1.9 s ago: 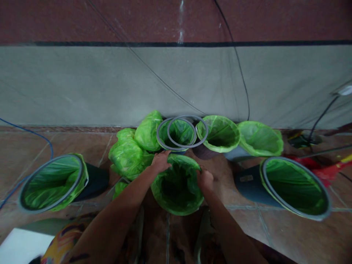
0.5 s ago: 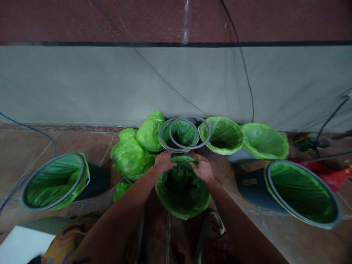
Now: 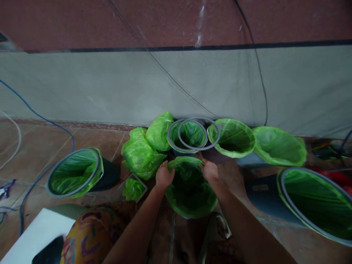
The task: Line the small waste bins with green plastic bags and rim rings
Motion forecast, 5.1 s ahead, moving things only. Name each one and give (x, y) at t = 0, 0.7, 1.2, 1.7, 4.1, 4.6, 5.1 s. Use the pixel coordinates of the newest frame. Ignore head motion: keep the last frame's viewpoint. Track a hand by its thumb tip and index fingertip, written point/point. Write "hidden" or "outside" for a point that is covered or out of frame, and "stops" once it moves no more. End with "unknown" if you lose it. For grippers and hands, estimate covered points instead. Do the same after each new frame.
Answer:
grey rim ring: (199, 133) (199, 133) (199, 133) (199, 133) (187, 185) stops
left hand: (172, 169)/(167, 161) (181, 163)/(180, 164) (177, 172)/(171, 163) (167, 182)/(167, 177) (165, 175)/(164, 175) (164, 179)/(165, 179) (164, 178)/(164, 177)
right hand: (200, 165)/(201, 163) (192, 163)/(190, 160) (195, 166)/(195, 160) (178, 175)/(175, 169) (214, 196)/(214, 190) unknown

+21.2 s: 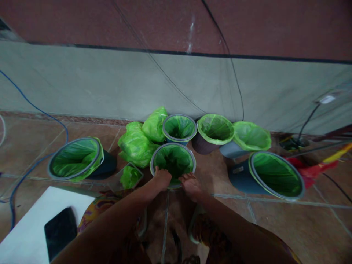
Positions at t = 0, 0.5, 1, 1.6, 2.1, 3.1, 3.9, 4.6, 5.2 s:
small dark waste bin: (173, 167) (173, 167) (179, 167) (178, 168) (183, 172) (184, 173) (178, 169) stops
green plastic bin liner: (173, 163) (173, 163) (178, 164) (178, 164) (183, 168) (184, 169) (178, 166) stops
grey rim ring: (173, 165) (173, 164) (178, 166) (178, 166) (183, 170) (184, 171) (178, 167) stops
left hand: (166, 184)/(167, 181) (173, 186)/(173, 188) unknown
right hand: (183, 185)/(179, 183) (184, 187)/(182, 187) (179, 191)/(177, 185) (184, 189)/(183, 188) (178, 196)/(179, 189) (192, 197)/(189, 194) (189, 187)/(187, 188) (184, 192)/(180, 183) (189, 188)/(187, 189)

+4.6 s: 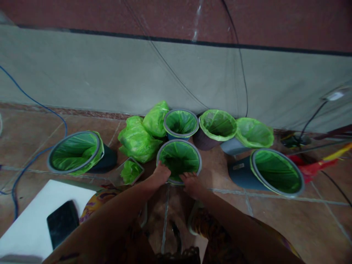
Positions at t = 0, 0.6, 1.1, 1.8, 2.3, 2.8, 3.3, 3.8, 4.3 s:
small dark waste bin: (179, 164) (180, 164) (177, 164) (182, 168) (184, 170) (185, 173) stops
green plastic bin liner: (179, 161) (180, 161) (177, 161) (182, 164) (184, 167) (185, 169) stops
grey rim ring: (179, 162) (180, 162) (177, 162) (182, 166) (184, 169) (185, 170) stops
right hand: (185, 187)/(180, 178) (189, 183)/(187, 184) (190, 184)/(185, 177) (196, 179)/(194, 181) (194, 200)/(187, 190) (195, 198)/(195, 191) (191, 206)/(186, 196) (200, 198)/(197, 190) (200, 194)/(194, 186)

